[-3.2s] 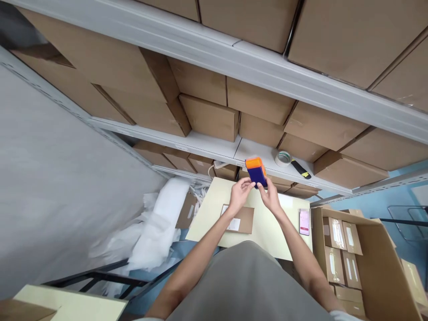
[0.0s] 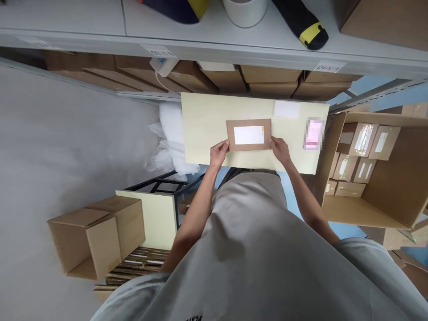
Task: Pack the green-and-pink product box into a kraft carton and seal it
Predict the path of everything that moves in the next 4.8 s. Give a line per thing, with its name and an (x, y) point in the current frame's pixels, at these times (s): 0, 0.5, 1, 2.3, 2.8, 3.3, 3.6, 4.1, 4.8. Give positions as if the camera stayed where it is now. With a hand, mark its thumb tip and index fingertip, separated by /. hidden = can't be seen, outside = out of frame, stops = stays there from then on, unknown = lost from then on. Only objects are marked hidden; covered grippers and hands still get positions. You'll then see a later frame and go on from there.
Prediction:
white adhesive label: (287, 109) (287, 109) (283, 110) (288, 107) (285, 110) (268, 107) (266, 107) (267, 107) (262, 104)
left hand: (230, 141)/(231, 141) (245, 127)/(236, 116) (275, 112)/(274, 113) (282, 96)/(273, 104) (282, 108)/(277, 108) (267, 94)/(259, 103) (265, 95)/(259, 105) (270, 93)/(260, 106) (258, 98)/(248, 110)
right hand: (268, 138)/(267, 137) (284, 125)/(286, 125) (293, 117)/(291, 116) (281, 115)/(278, 113) (293, 117)/(293, 116) (279, 106)/(275, 115) (276, 102)/(277, 112) stops

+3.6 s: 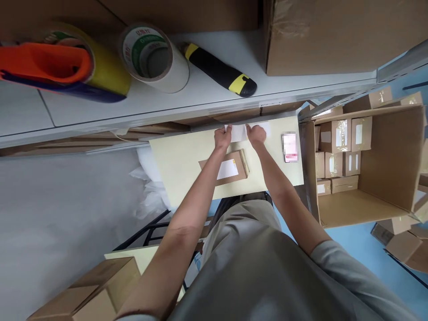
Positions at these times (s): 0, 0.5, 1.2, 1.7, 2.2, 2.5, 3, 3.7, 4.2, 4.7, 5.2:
white adhesive label: (237, 133) (238, 133) (229, 137) (186, 188) (179, 216) (139, 262) (90, 283) (62, 278) (51, 277) (83, 247) (138, 213)
white label backing paper: hidden hidden hidden hidden hidden hidden hidden hidden hidden (94, 241) (91, 224)
left hand: (233, 123)/(229, 134) (236, 121)/(229, 136) (224, 130)/(217, 145) (167, 188)/(186, 185) (170, 205)/(175, 205) (151, 272)/(162, 243) (85, 297)/(121, 247) (51, 295)/(102, 244) (41, 292)/(92, 256) (66, 241)/(108, 225) (67, 241)/(99, 240)
right hand: (247, 125)/(251, 132) (246, 125)/(252, 131) (244, 123)/(253, 130) (233, 140)/(237, 150) (187, 228)/(212, 217) (136, 274)/(173, 249) (102, 289)/(131, 267) (71, 283)/(103, 267) (60, 272)/(91, 260) (95, 254)/(107, 250) (144, 211)/(149, 209)

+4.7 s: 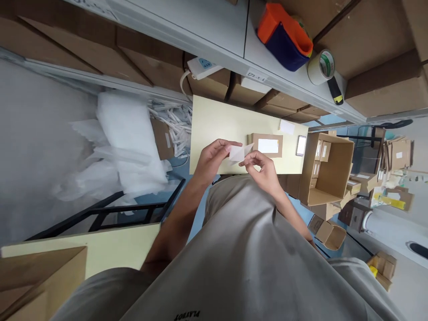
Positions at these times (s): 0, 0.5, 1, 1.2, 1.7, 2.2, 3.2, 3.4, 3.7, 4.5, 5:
white adhesive label: (242, 152) (225, 153) (189, 136) (232, 146) (291, 163) (286, 164) (283, 167) (281, 166) (274, 149) (267, 146) (264, 145)
white label backing paper: (235, 154) (123, 160) (158, 159) hidden hidden hidden hidden hidden hidden hidden hidden
left hand: (231, 144)/(231, 149) (94, 172)/(117, 186) (179, 171)/(176, 173) (239, 162)/(231, 162) (288, 175)/(288, 174) (283, 173)/(283, 175) (274, 160)/(268, 159) (272, 159)/(266, 160) (263, 150)/(259, 152) (257, 145)/(252, 147) (253, 144)/(250, 146)
right hand: (242, 162)/(244, 164) (226, 154)/(230, 154) (196, 135)/(200, 140) (235, 139)/(235, 145) (290, 148)/(282, 146) (288, 156)/(287, 157) (295, 172)/(294, 175) (295, 170)/(293, 172) (288, 148)/(285, 152) (279, 145)/(277, 148) (276, 143)/(274, 147)

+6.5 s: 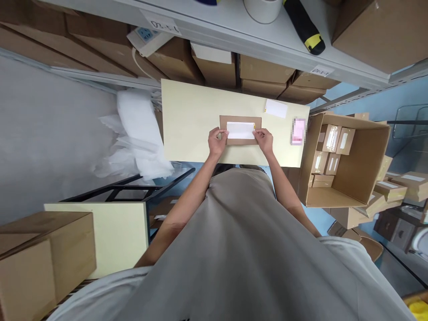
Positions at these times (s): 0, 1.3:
left hand: (226, 133)/(226, 133) (247, 136)/(244, 125)
right hand: (251, 129)/(254, 134) (240, 137)/(240, 126)

